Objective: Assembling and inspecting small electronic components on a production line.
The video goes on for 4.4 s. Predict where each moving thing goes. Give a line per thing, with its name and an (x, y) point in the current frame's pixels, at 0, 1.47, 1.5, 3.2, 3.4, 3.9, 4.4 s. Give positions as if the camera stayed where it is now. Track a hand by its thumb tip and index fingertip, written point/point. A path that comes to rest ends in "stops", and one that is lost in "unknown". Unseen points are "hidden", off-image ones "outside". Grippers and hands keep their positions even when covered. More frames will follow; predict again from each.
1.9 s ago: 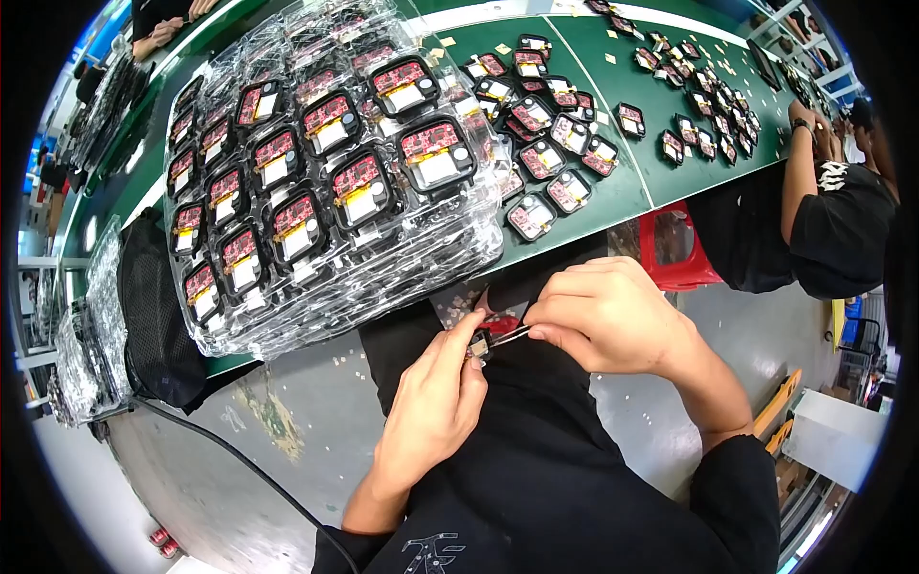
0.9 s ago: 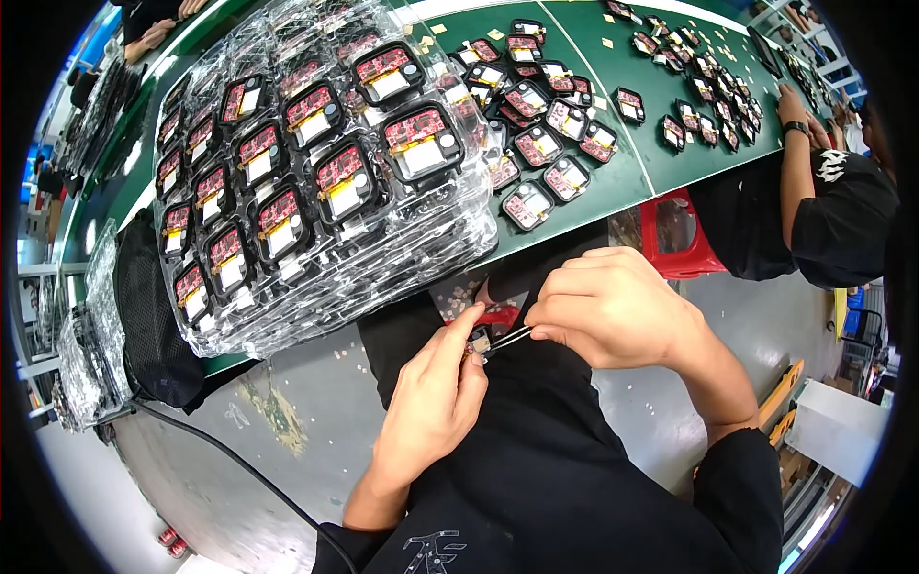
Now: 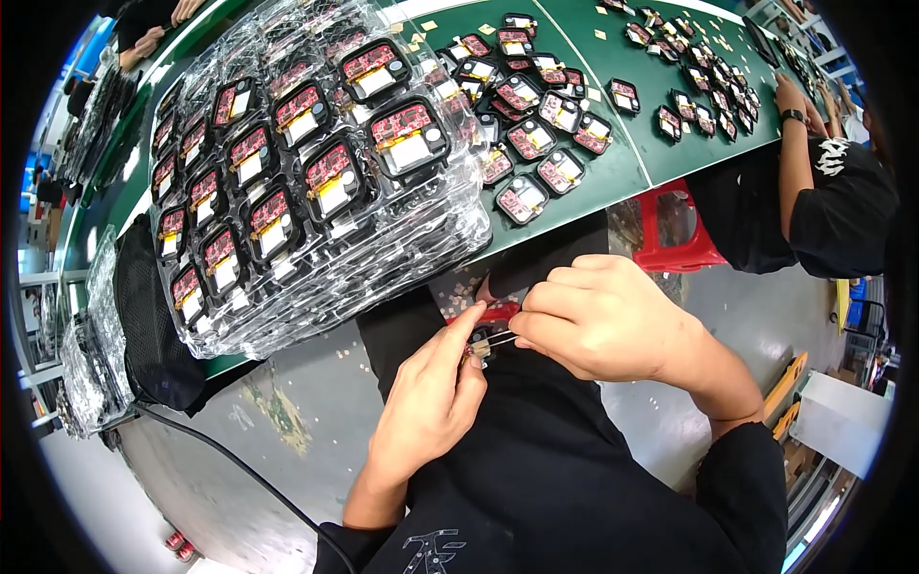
metal tweezers: (503, 339) (507, 336) (507, 337) (530, 323) (535, 323) (531, 364) (538, 342)
black module with red circuit board: (480, 346) (481, 347) (481, 347) (470, 322) (471, 323) (481, 334) (483, 338)
left hand: (474, 361)/(480, 305) (477, 359)/(478, 302) (476, 360)/(477, 303) (462, 335)/(455, 299) (464, 334)/(457, 300) (478, 336)/(475, 311) (483, 339)/(481, 310)
right hand: (534, 342)/(538, 328) (552, 338)/(541, 326) (553, 338)/(542, 326) (487, 351)/(499, 340) (490, 341)/(498, 329) (505, 340)/(501, 318) (517, 339)/(504, 317)

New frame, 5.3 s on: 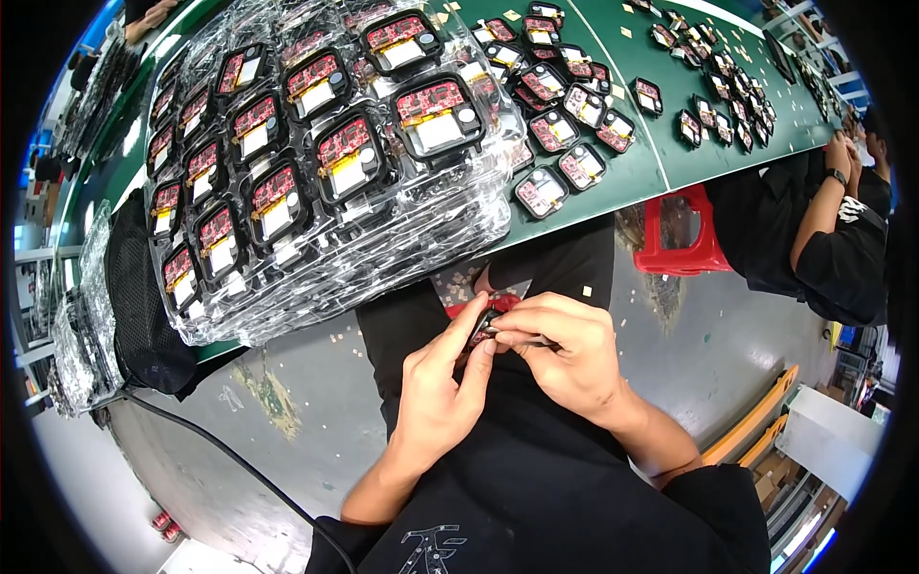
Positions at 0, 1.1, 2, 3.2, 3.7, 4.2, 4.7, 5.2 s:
metal tweezers: (540, 343) (614, 215) (637, 48) (555, 344) (554, 311) (534, 327) (531, 308) (529, 308)
black module with red circuit board: (485, 327) (577, 221) (545, 54) stops
black module with red circuit board: hidden hidden hidden (505, 331) (504, 318) (492, 324) (502, 319) (491, 317)
left hand: (487, 341)/(481, 294) (518, 356)/(476, 276) (524, 360)/(510, 296) (515, 353)/(515, 298) (516, 344)/(485, 346) (516, 348)/(474, 343) (505, 331)/(490, 308) (493, 328)/(473, 294)
right hand: (512, 341)/(499, 321) (582, 222)/(590, 207) (628, 59)/(648, 55) (528, 367)/(523, 288) (572, 326)/(550, 292) (557, 341)/(554, 310) (579, 338)/(563, 302) (563, 319)/(551, 302)

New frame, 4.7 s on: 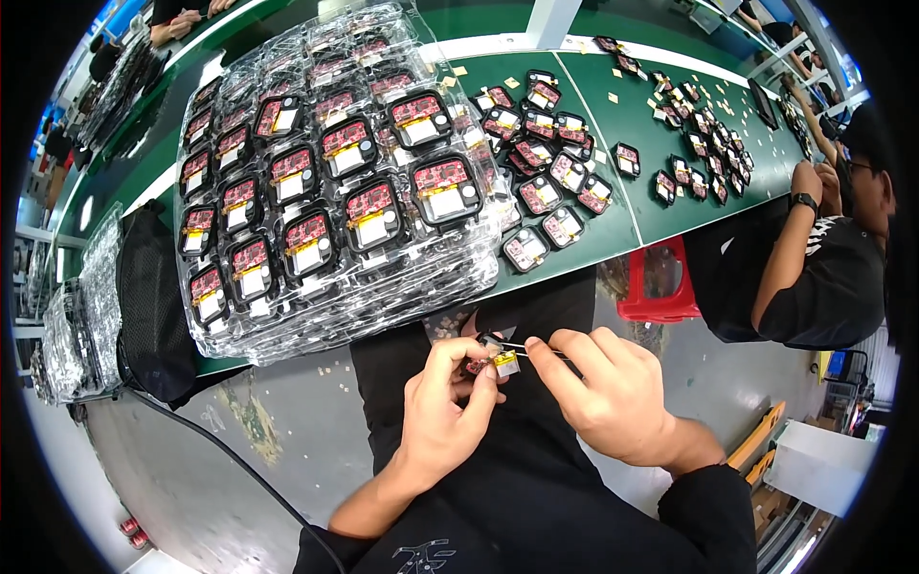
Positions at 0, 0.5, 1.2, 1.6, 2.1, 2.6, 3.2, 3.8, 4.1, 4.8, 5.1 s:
metal tweezers: (514, 347) (513, 347) (507, 346) (505, 346) (504, 347) (508, 353) (551, 314) (551, 351) (561, 349) (531, 366) (520, 366)
black module with red circuit board: (488, 357) (479, 355) (479, 357) (478, 356) (476, 356) (475, 356) (456, 351) (469, 358) stops
left hand: (491, 368)/(478, 347) (480, 364)/(464, 334) (480, 367)/(462, 338) (478, 368)/(458, 338) (476, 368)/(455, 338) (476, 369)/(456, 337) (457, 362)/(437, 331) (474, 363)/(456, 340) (477, 367)/(467, 347) (477, 371)/(469, 338) (478, 371)/(474, 342)
right hand: (556, 375)/(542, 343) (542, 358)/(532, 342) (546, 356)/(535, 339) (541, 361)/(531, 342) (543, 370)/(529, 342) (546, 365)/(532, 344) (566, 325)/(563, 310) (504, 360)/(494, 357) (507, 356)/(497, 347) (504, 363)/(500, 346) (499, 369)/(493, 348)

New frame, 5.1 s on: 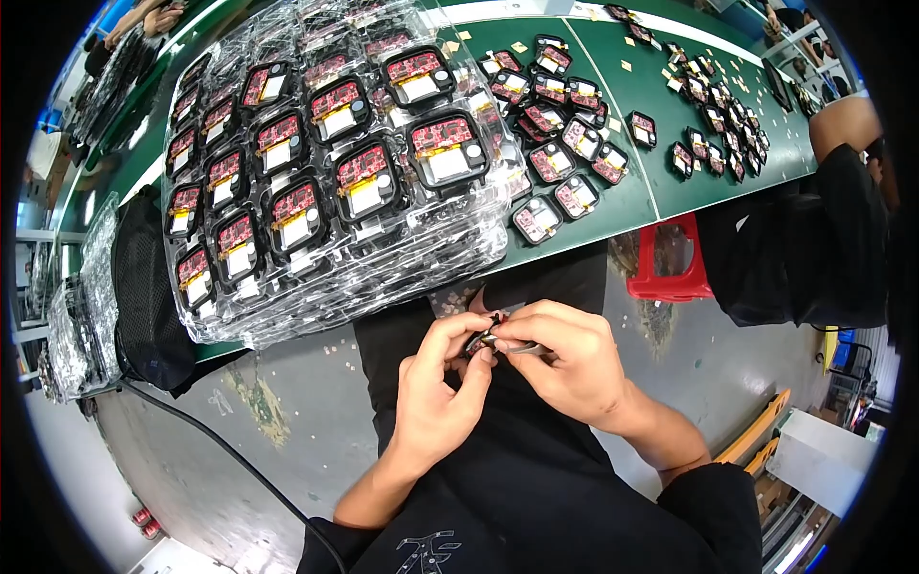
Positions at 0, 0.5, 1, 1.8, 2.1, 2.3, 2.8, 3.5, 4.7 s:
metal tweezers: (528, 347) (537, 326) (525, 325) (532, 331) (531, 332) (527, 330) (534, 96) (678, 81) (679, 85)
black module with red circuit board: (481, 340) (478, 340) (483, 337) (493, 343) (500, 337) (503, 336) (510, 101) (502, 80) (502, 80)
left hand: (484, 352)/(480, 321) (484, 354)/(479, 324) (481, 348)/(485, 322) (486, 351)/(492, 322) (496, 347)/(499, 317) (493, 344)/(498, 316) (539, 374)/(527, 315) (522, 372)/(512, 318) (525, 360)/(518, 312)
right hand: (507, 349)/(500, 327) (503, 338)/(505, 312) (494, 340)/(501, 318) (506, 342)/(509, 325) (516, 334)/(516, 319) (515, 329)/(516, 316) (530, 111)/(548, 88) (674, 108)/(686, 90) (677, 98)/(687, 100)

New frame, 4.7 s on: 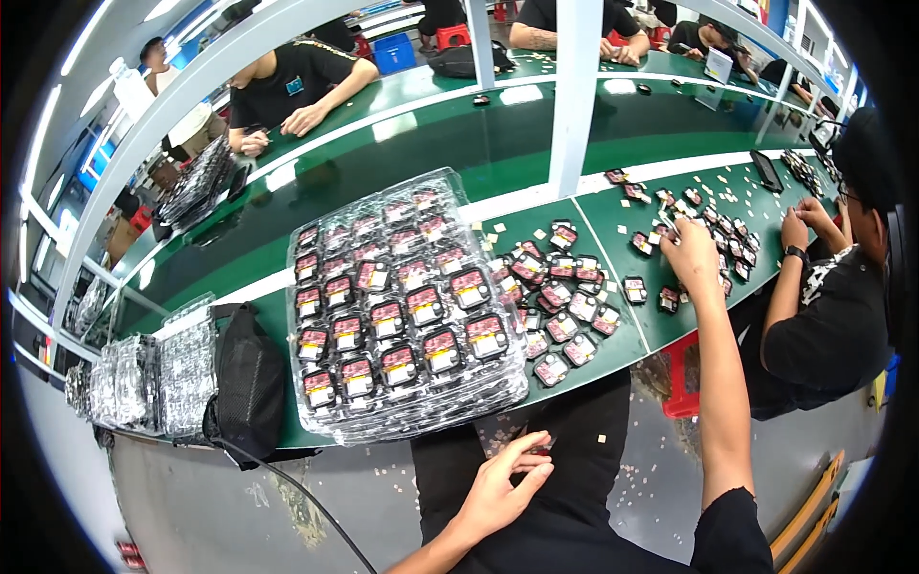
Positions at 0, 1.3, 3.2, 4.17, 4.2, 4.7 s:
metal tweezers: (669, 227) (539, 438) (551, 435) (541, 457) stops
left hand: (547, 468)/(543, 433) (511, 451)/(511, 423) (493, 442)/(492, 420) (511, 453)/(505, 432) (512, 453)/(506, 430) (511, 455)/(507, 424)
right hand: (669, 239)/(677, 237) (566, 458)/(559, 437) (553, 444)/(559, 433) (529, 458)/(531, 445) (529, 457)/(531, 443) (535, 452)/(534, 438)

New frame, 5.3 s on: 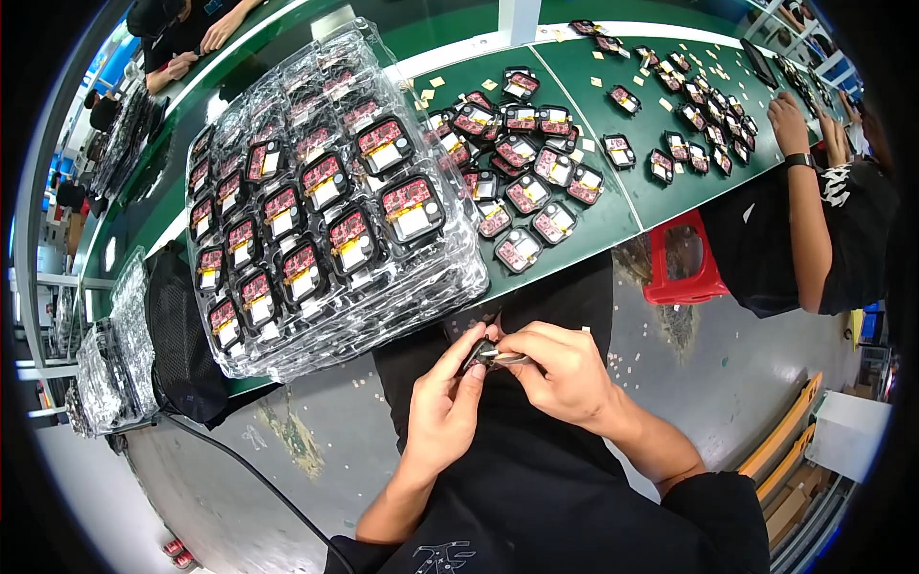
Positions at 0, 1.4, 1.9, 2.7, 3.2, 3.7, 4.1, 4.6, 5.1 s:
metal tweezers: (514, 359) (536, 353) (613, 196) (623, 98) (613, 131) (590, 194) (617, 107) (602, 46) (587, 266)
black module with red circuit board: (478, 354) (501, 364) (581, 198) hidden hidden hidden hidden hidden hidden
black module with red circuit board: (610, 46) (610, 46) (610, 46) (610, 46) (610, 46) (610, 46) (610, 46) (605, 43) (552, 244)
left hand: (481, 366)/(479, 325) (499, 378)/(482, 321) (510, 375)/(469, 316) (504, 378)/(483, 330) (493, 385)/(475, 339) (491, 373)/(478, 329) (486, 377)/(472, 337) (498, 380)/(484, 341) (494, 391)/(490, 344)
right hand: (508, 360)/(503, 344) (507, 368)/(512, 347) (590, 205)/(597, 185) (626, 123)/(637, 107) (637, 123)/(626, 103) (605, 213)/(587, 196) (630, 123)/(629, 112) (595, 54)/(608, 49) (554, 286)/(597, 260)

